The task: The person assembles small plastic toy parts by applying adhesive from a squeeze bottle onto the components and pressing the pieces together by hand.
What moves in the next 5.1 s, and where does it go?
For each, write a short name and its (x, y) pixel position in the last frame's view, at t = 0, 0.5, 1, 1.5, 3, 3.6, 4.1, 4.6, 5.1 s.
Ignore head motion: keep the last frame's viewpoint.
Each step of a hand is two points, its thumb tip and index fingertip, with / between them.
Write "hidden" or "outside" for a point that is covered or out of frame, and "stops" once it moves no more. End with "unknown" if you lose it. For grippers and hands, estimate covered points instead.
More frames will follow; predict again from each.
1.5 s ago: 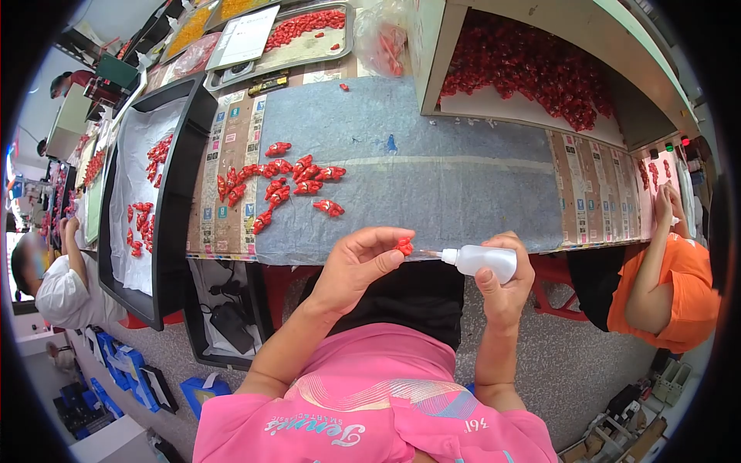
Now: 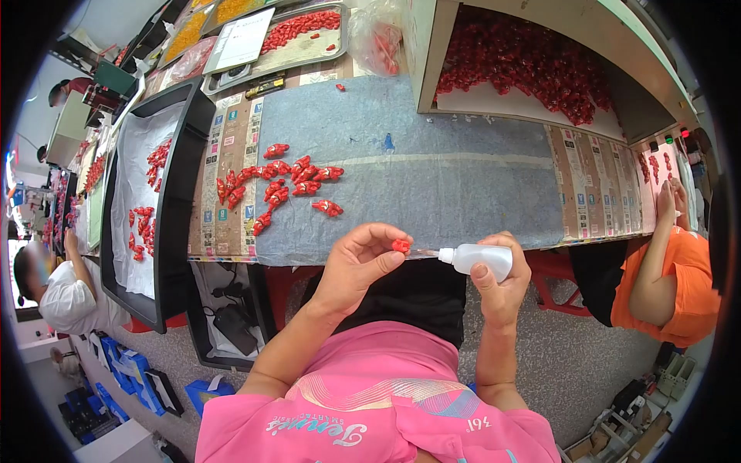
white plastic glue squeeze bottle: (480, 260) (478, 262) (476, 263) (475, 262) (471, 226) (438, 185) stops
small red plastic toy body: (401, 247) (402, 248) (402, 249) (402, 246) (399, 246) (400, 249) (394, 254) (410, 259) (414, 271)
small red plastic toy piece: hidden hidden hidden hidden hidden hidden hidden (447, 250) (424, 266)
left hand: (402, 257)/(403, 237) (404, 259)/(398, 241) (409, 261)/(394, 245) (405, 258)/(397, 241) (401, 259)/(398, 240) (400, 261)/(397, 242) (393, 267)/(391, 248) (411, 273)/(404, 252) (415, 279)/(408, 261)
right hand: (473, 268)/(482, 248) (467, 270)/(481, 249) (466, 272)/(478, 251) (467, 271)/(476, 249) (460, 231)/(476, 214) (492, 155)/(488, 136) (483, 89)/(476, 76) (449, 255)/(452, 245) (426, 274)/(432, 266)

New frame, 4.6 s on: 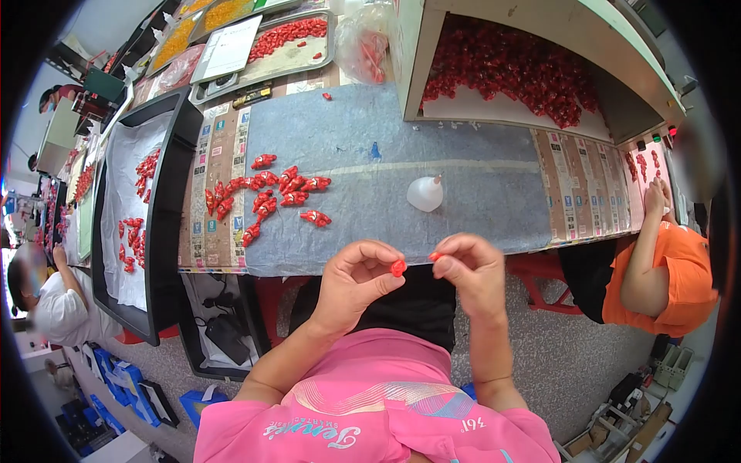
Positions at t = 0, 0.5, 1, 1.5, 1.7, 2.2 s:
small red plastic toy body: (398, 267) (402, 279) (407, 281) (416, 280) (416, 281) (415, 286)
small red plastic toy piece: (435, 257) (413, 274) (414, 276) (423, 277) (423, 278) (423, 283)
left hand: (400, 281)/(392, 261) (404, 287)/(396, 269) (402, 282)/(400, 274) (407, 288)/(409, 274) (405, 287)/(407, 275) (407, 292)/(408, 285)
right hand: (437, 262)/(440, 253) (414, 282)/(421, 273) (417, 279)/(419, 272) (428, 276)/(425, 272) (427, 277)/(426, 273) (424, 286)/(429, 282)

